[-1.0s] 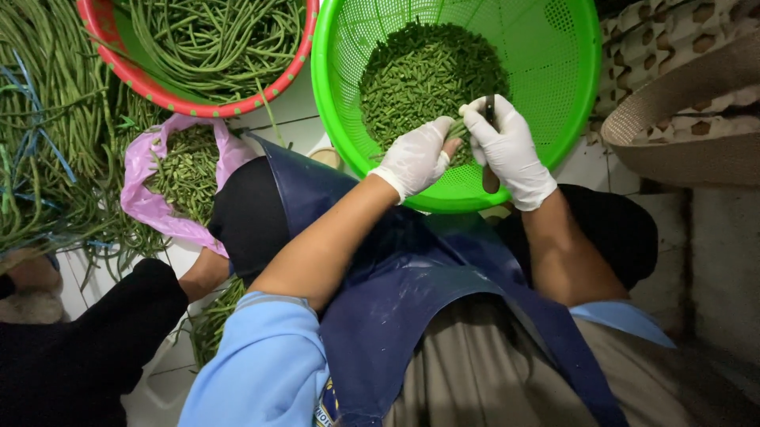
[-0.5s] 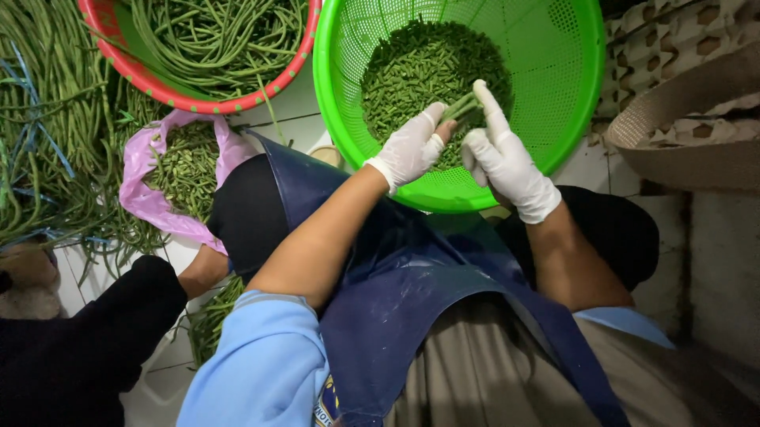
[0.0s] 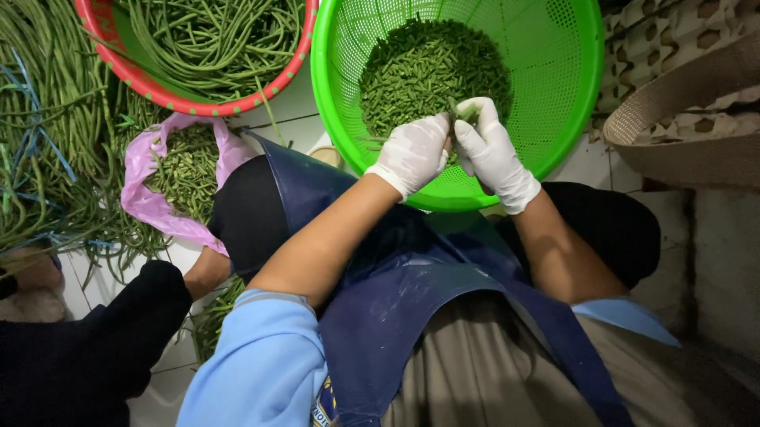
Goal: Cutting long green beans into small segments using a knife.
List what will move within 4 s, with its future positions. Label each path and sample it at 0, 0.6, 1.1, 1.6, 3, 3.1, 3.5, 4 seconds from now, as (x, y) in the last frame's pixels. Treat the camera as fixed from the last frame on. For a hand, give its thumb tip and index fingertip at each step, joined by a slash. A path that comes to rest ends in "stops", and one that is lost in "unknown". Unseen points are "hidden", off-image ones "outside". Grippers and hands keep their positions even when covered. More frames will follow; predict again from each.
small knife with brown handle: (464, 145) (471, 144) (470, 144) (455, 158) (490, 142) (488, 143) (488, 169) (472, 156)
small bunch of long green beans: (452, 122) (444, 115) (433, 112) (425, 118) (460, 132) (459, 131) (454, 115) (457, 121)
left hand: (444, 142)/(444, 132) (446, 122)/(445, 109) (435, 125)/(439, 112) (430, 137)/(434, 124) (464, 144)/(460, 127) (463, 142)/(456, 132) (457, 127)/(453, 119) (456, 140)/(454, 128)
right hand: (461, 122)/(459, 111) (464, 116)/(456, 110) (457, 121)/(444, 98) (433, 114)/(426, 100) (467, 109)/(473, 118) (461, 110)/(467, 116) (471, 139)/(475, 92) (462, 128)/(457, 109)

